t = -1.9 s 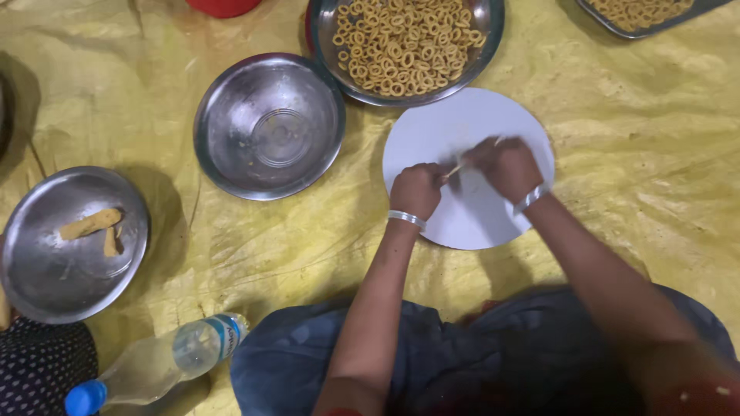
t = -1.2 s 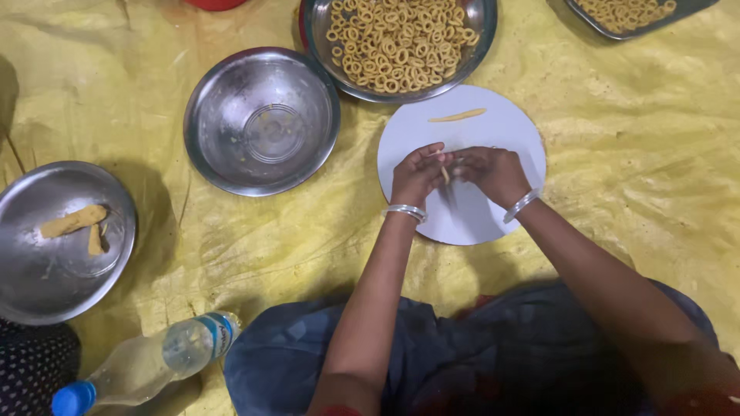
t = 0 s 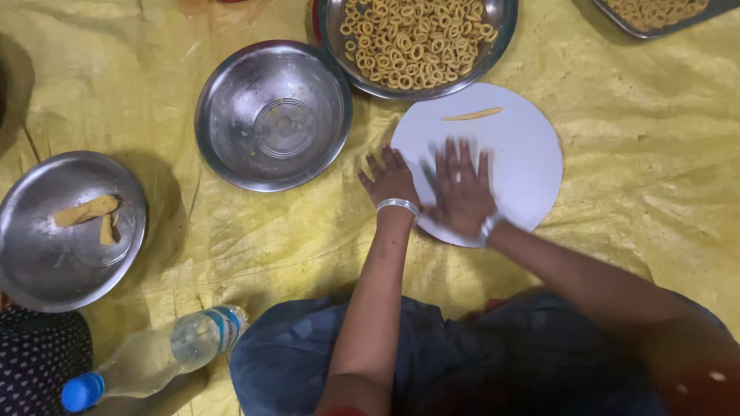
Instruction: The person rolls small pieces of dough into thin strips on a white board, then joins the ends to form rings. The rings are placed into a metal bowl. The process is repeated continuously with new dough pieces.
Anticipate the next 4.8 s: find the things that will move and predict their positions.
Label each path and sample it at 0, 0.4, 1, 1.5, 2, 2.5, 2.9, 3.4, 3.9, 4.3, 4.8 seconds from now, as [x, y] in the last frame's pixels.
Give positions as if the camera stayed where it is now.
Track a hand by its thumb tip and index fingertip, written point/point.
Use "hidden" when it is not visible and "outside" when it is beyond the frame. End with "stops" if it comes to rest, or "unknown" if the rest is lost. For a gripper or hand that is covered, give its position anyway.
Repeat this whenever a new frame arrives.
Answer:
long thin dough strip: [475, 185] [477, 196] [469, 186] [465, 188] [471, 197] [468, 175] [466, 157] [477, 159] [473, 184] [472, 177] [472, 168]
right hand: [424, 213]/[438, 154] [420, 217]/[427, 160] [479, 104]/[475, 101] [436, 207]/[455, 151] [440, 239]/[458, 184] [433, 172]/[462, 122] [445, 127]/[478, 82] [421, 128]/[459, 81] [448, 166]/[482, 116] [448, 177]/[485, 127] [434, 165]/[463, 107]

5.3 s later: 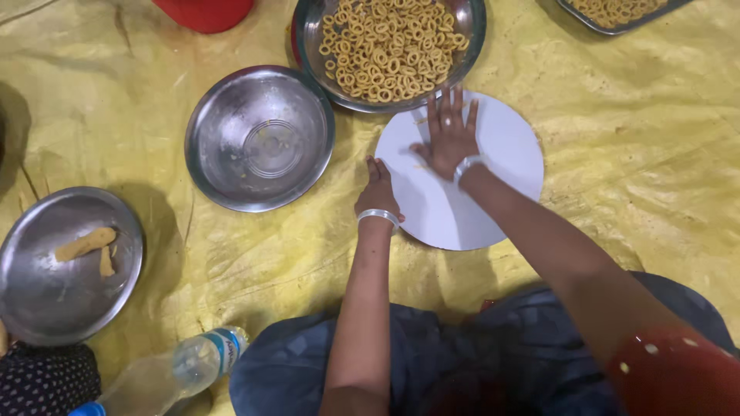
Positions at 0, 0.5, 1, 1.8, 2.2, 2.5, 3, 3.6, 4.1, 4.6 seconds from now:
long thin dough strip: [449, 164] [448, 179] [448, 194] [452, 174] [450, 197] [449, 168] [445, 179] [447, 186] [449, 193] [452, 198]
left hand: [401, 219]/[375, 156] [401, 219]/[373, 157] [399, 216]/[372, 156] [401, 220]/[376, 157] [399, 217]/[372, 157] [399, 219]/[374, 157] [394, 220]/[374, 158] [388, 214]/[366, 156] [387, 208]/[364, 158] [387, 208]/[364, 159]
right hand: [409, 146]/[434, 94] [396, 153]/[422, 100] [395, 181]/[414, 134] [428, 136]/[455, 88] [438, 200]/[455, 147] [435, 150]/[459, 100] [407, 157]/[431, 107] [393, 158]/[415, 109] [426, 187]/[451, 136] [436, 196]/[456, 146]

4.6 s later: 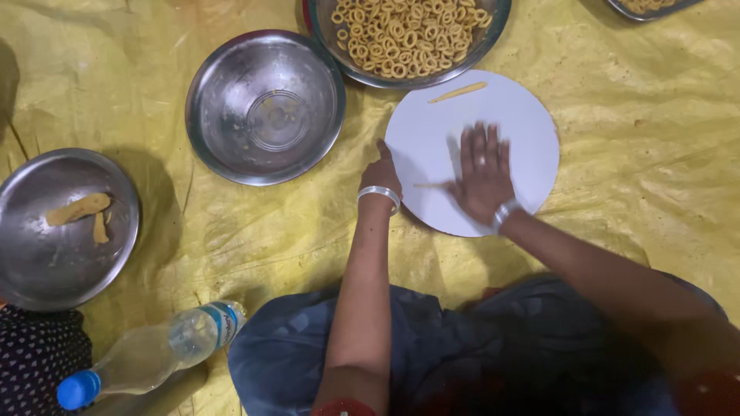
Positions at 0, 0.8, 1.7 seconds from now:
long thin dough strip: [462, 185] [473, 160] [467, 165]
left hand: [394, 191]/[374, 138] [426, 161]/[421, 152] [455, 157]/[446, 145]
right hand: [446, 182]/[471, 131] [523, 167]/[521, 158] [486, 188]/[484, 177]

